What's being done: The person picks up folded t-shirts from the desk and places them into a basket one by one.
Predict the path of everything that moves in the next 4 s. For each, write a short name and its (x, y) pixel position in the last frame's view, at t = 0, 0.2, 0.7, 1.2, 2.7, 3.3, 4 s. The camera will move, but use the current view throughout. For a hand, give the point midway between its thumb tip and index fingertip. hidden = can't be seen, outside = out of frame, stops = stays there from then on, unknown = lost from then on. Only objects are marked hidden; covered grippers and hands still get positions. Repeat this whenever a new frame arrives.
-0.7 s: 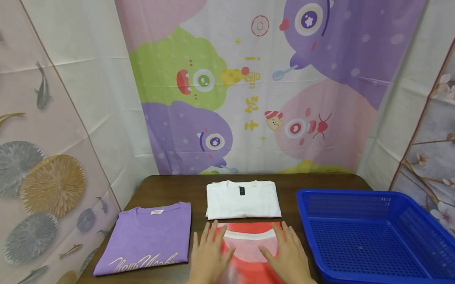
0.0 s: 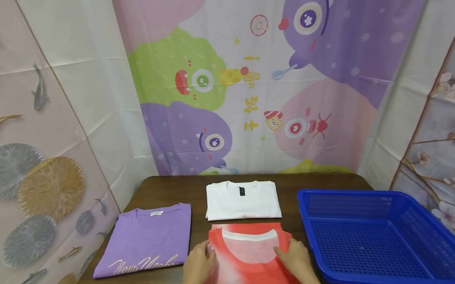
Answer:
left hand: (211, 240) (210, 243) (212, 245) (210, 251) (208, 241) (212, 239) (214, 241)
right hand: (276, 242) (278, 245) (278, 245) (277, 247) (275, 237) (270, 237) (268, 234)

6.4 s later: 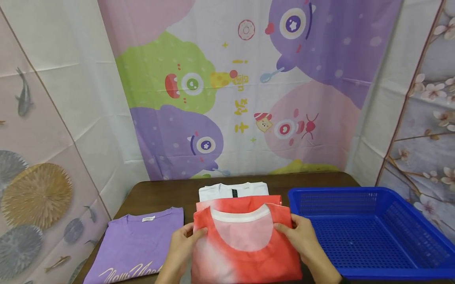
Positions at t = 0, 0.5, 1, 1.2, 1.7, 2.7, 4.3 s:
red and white tie-dye t-shirt: (245, 241) (258, 232) (276, 223) (288, 222) (309, 222) (344, 214) (375, 229)
left hand: (205, 222) (218, 213) (234, 205) (244, 204) (264, 203) (297, 197) (326, 213)
right hand: (272, 217) (287, 208) (305, 201) (316, 200) (336, 200) (373, 192) (401, 206)

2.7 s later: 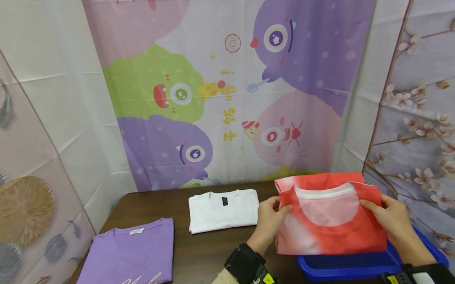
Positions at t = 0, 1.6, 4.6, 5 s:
red and white tie-dye t-shirt: (329, 215) (358, 229) (339, 242) (339, 242)
left hand: (285, 201) (313, 216) (286, 231) (268, 229)
right hand: (356, 194) (381, 206) (361, 219) (332, 210)

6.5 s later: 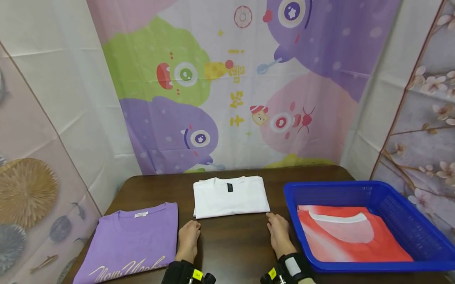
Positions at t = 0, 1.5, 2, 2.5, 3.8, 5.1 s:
white folded t-shirt: (231, 197) (231, 196) (232, 202) (233, 213) (240, 242) (239, 255)
left hand: (196, 217) (197, 209) (197, 215) (198, 225) (194, 244) (192, 254)

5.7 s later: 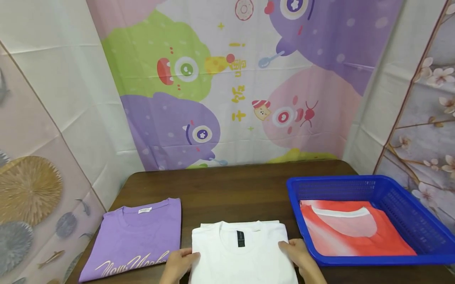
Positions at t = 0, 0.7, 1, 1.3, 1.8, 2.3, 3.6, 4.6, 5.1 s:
white folded t-shirt: (242, 255) (241, 254) (241, 251) (239, 244) (237, 238) (237, 235) (252, 207) (301, 194) (349, 194)
left hand: (197, 247) (202, 238) (201, 235) (201, 227) (199, 221) (199, 220) (207, 198) (250, 184) (291, 183)
right hand: (276, 242) (274, 231) (272, 228) (268, 219) (265, 216) (266, 215) (294, 193) (348, 179) (397, 180)

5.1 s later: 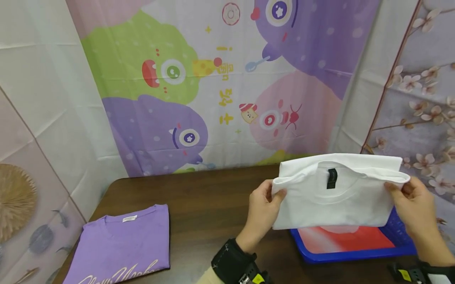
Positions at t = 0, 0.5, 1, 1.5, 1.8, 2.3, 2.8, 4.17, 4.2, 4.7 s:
white folded t-shirt: (334, 192) (354, 195) (363, 204) (363, 217) (359, 221) (356, 221) (353, 220) (344, 226) stops
left hand: (280, 184) (299, 187) (309, 195) (312, 207) (311, 213) (309, 216) (308, 215) (295, 218) (295, 218) (291, 220)
right hand: (376, 178) (397, 180) (403, 189) (399, 199) (392, 202) (383, 206) (381, 204) (371, 202) (371, 202) (366, 203)

